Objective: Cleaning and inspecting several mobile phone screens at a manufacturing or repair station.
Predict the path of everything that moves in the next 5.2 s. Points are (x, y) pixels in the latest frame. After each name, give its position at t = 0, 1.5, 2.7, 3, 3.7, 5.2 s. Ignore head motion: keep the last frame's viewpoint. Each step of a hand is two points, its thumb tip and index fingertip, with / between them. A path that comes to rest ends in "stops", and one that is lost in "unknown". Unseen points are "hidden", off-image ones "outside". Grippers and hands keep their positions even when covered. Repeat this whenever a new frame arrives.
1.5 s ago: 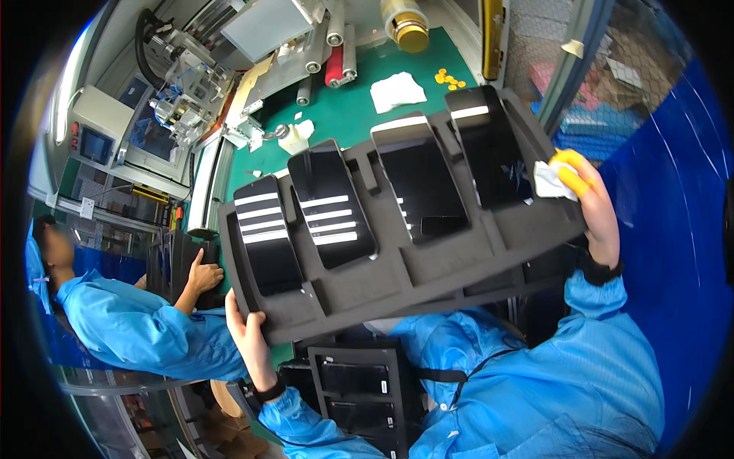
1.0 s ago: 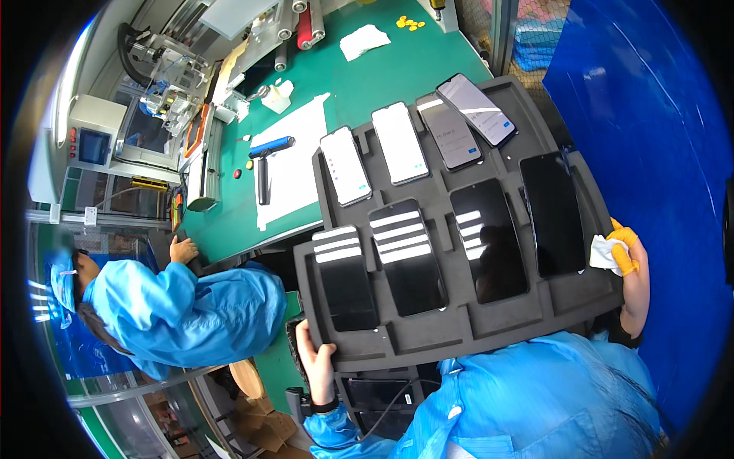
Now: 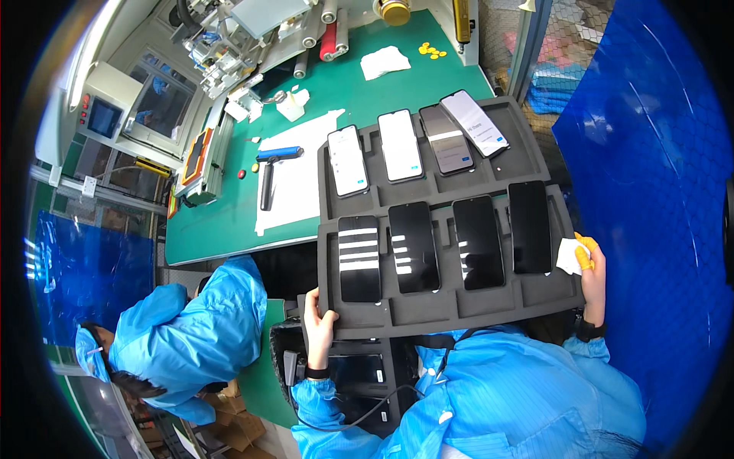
black foam tray with four phones: (447, 259) (445, 249) (445, 222) (417, 225) stops
white cleaning wipe: (570, 256) (565, 236) (559, 214) (554, 235) (408, 272) (388, 224)
left hand: (333, 315)/(326, 291) (331, 297)/(326, 276) (338, 263)/(323, 242) (338, 275)/(318, 261) (401, 389)/(386, 375) (424, 307)/(415, 291)
right hand: (577, 248)/(576, 236) (573, 231)/(570, 222) (565, 212)/(564, 204) (564, 238)/(563, 226) (426, 270)/(414, 260) (396, 223)/(390, 216)

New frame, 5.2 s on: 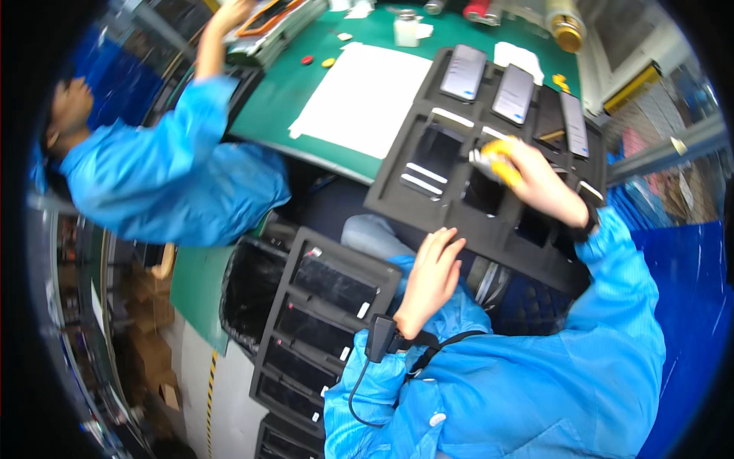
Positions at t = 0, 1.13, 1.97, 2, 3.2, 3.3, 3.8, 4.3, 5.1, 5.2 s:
white cleaning wipe: (484, 161) (415, 15) (393, 43) (392, 52) (179, 322) (171, 315) (285, 314) (340, 285) hidden hidden
black smartphone: (335, 282) (335, 282) (331, 273) (334, 269) (316, 267) stops
black smartphone: (313, 332) (313, 332) (313, 332) (313, 332) (298, 316) stops
black smartphone: (298, 369) (298, 369) (298, 369) (298, 369) (298, 369) (298, 369) (278, 361) (284, 355) stops
black smartphone: (288, 399) (288, 399) (288, 399) (288, 399) (288, 399) (288, 399) (288, 399) (285, 392) (272, 389) (272, 389)
left hand: (459, 263)/(463, 242) (378, 296)/(373, 286) (357, 262)/(329, 278) (357, 255)/(328, 274) (301, 292)/(285, 311) (300, 310)/(289, 328) (294, 340)/(271, 360) (301, 374)/(275, 388) (311, 394)/(298, 395) (310, 406)/(304, 410)
right hand: (494, 164)/(490, 154) (428, 18)/(418, 9) (399, 39)/(389, 41) (392, 56)/(382, 60) (149, 298)/(156, 305) (141, 288)/(148, 303) (273, 296)/(269, 302) (321, 264)/(316, 273) (274, 381)/(269, 377) (311, 416)/(302, 413)

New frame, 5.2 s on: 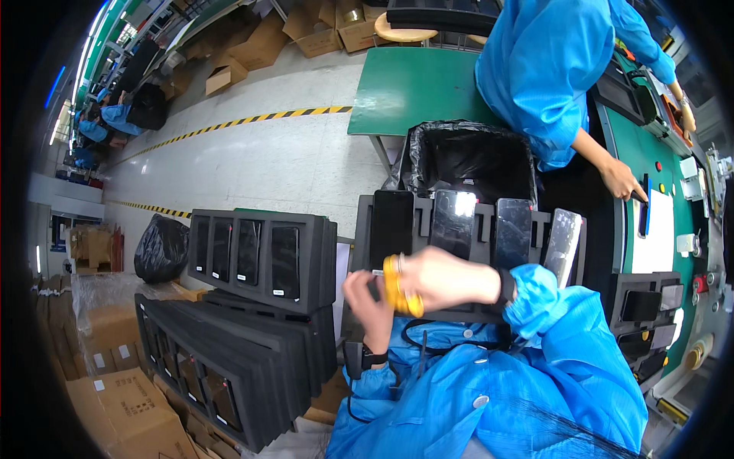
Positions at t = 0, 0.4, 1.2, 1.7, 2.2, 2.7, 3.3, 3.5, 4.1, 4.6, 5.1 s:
white cleaning wipe: hidden hidden hidden hidden hidden hidden (597, 318) (590, 299) (564, 250) (559, 251) (566, 233)
clear protective film: (513, 238) (513, 238) (507, 236) (497, 232) (524, 295) hidden hidden hidden hidden hidden hidden
clear protective film: (561, 246) (561, 246) (561, 246) (561, 246) (561, 246) (549, 243) (546, 319) (511, 149) hidden hidden hidden
left hand: (381, 280)/(373, 275) (461, 289)/(469, 274) (506, 298)/(518, 276) (511, 287)/(515, 262) (511, 317)/(516, 310) (544, 303)/(552, 280) (539, 303)/(549, 302) (504, 161)/(503, 155) (513, 330)/(524, 316) stops
right hand: (404, 303)/(401, 291) (474, 199)/(475, 194) (534, 221)/(534, 215) (522, 209)/(527, 205) (561, 296)/(566, 289) (575, 225)/(579, 220) (578, 320)/(583, 307) (591, 299)/(589, 269) (563, 262)/(569, 251) (559, 269)/(556, 257) (568, 248)/(569, 238)

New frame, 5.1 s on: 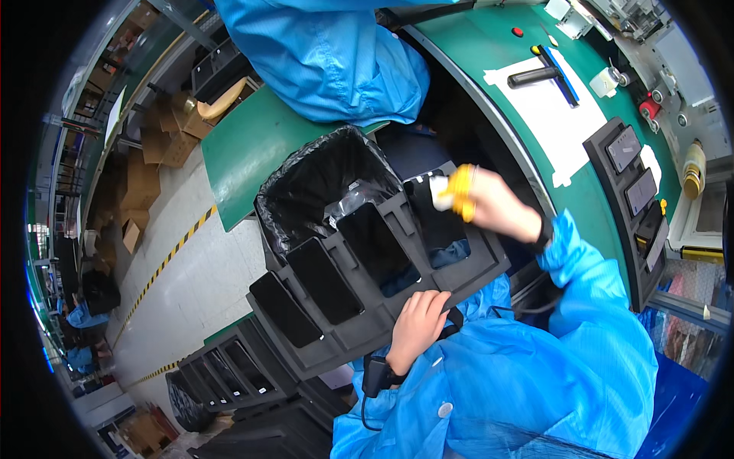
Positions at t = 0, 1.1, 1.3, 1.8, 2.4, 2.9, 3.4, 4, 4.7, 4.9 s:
white cleaning wipe: (440, 192) (375, 198) (365, 197) (360, 232) (395, 279) (408, 302) (412, 298) (349, 228) (322, 239) (315, 245)
left hand: (445, 315)/(447, 294) (452, 312)/(453, 293) (449, 310)/(451, 292) (386, 294)/(377, 282) (395, 306)/(380, 302) (395, 310)/(384, 297) (407, 318)/(395, 316) (419, 326)/(420, 323) (390, 330)/(386, 326) (392, 330)/(388, 328)
right hand: (454, 204)/(446, 195) (402, 221)/(384, 216) (380, 206)/(372, 200) (380, 235)/(372, 224) (402, 269)/(396, 258) (421, 299)/(405, 285) (418, 301)/(407, 288) (374, 230)/(357, 228) (342, 237)/(332, 234) (337, 249)/(330, 243)

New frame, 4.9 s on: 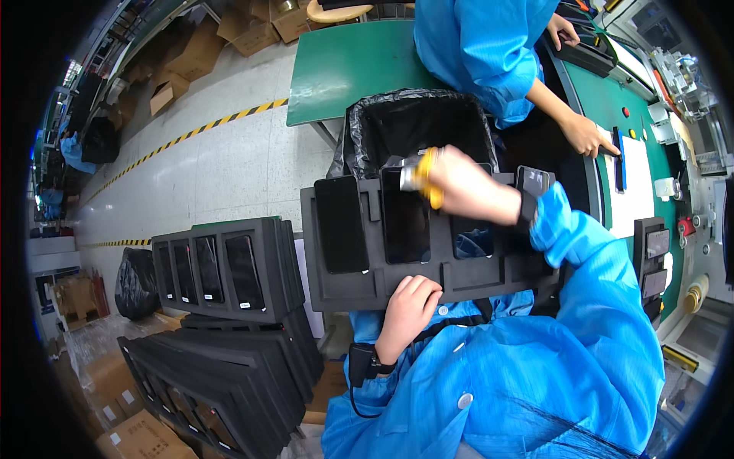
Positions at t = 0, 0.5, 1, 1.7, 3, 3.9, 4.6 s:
black foam tray: (439, 243) (439, 243) (439, 243) (439, 243) (432, 232) (584, 308) (598, 319)
white cleaning wipe: (409, 176) (388, 247) (363, 238) (325, 166) (564, 224) (580, 388) (577, 398)
black smartphone: (533, 197) (533, 197) (533, 197) (533, 197) (533, 197) (624, 367) (613, 364)
black smartphone: (471, 216) (471, 216) (471, 216) (471, 216) (471, 216) (616, 328) (619, 339)
black smartphone: (406, 216) (406, 216) (406, 216) (406, 216) (406, 216) (611, 279) (626, 300)
black smartphone: (341, 224) (341, 224) (341, 224) (341, 224) (341, 224) (603, 227) (630, 258)
left hand: (439, 294)/(437, 290) (443, 294)/(440, 290) (426, 302)/(424, 298) (428, 301)/(425, 298) (320, 282)/(297, 258) (520, 211)/(548, 176) (607, 230)/(616, 222)
right hand: (429, 191)/(426, 181) (405, 244)/(401, 240) (382, 236)/(376, 231) (344, 168)/(337, 163) (572, 222)/(568, 208) (583, 390)/(586, 382) (579, 402)/(583, 398)

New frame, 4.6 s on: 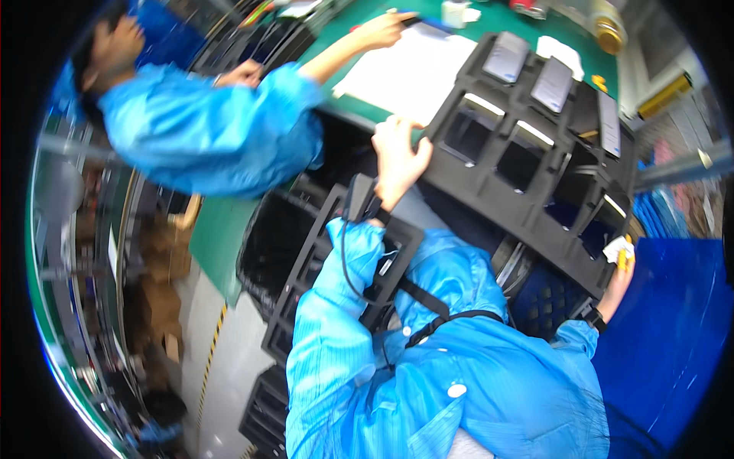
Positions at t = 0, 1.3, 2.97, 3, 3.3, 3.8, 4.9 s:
black foam tray: (533, 189) (486, 176) stops
white cleaning wipe: (617, 249) (366, 232) (316, 309) (313, 309) (310, 309) (297, 360) hidden
black smartphone: hidden (332, 284) (298, 285) stops
black smartphone: hidden (326, 322) (308, 313) (305, 312) (297, 314) stops
black smartphone: hidden (307, 354) (290, 343) (288, 341) (277, 342) stops
clear protective film: hidden hidden hidden hidden (299, 314) (299, 314) (317, 305)
left hand: (423, 141)/(419, 127) (358, 281)/(333, 283) (288, 349)/(281, 346) (288, 344)/(277, 341) (305, 340)/(293, 337) (293, 364)/(286, 363) (336, 354)/(333, 353)
right hand: (622, 252)/(624, 241) (366, 230)/(363, 219) (318, 310)/(315, 305) (313, 309)/(311, 304) (314, 310)/(305, 303) (279, 323)/(278, 314) (289, 282)/(288, 275)

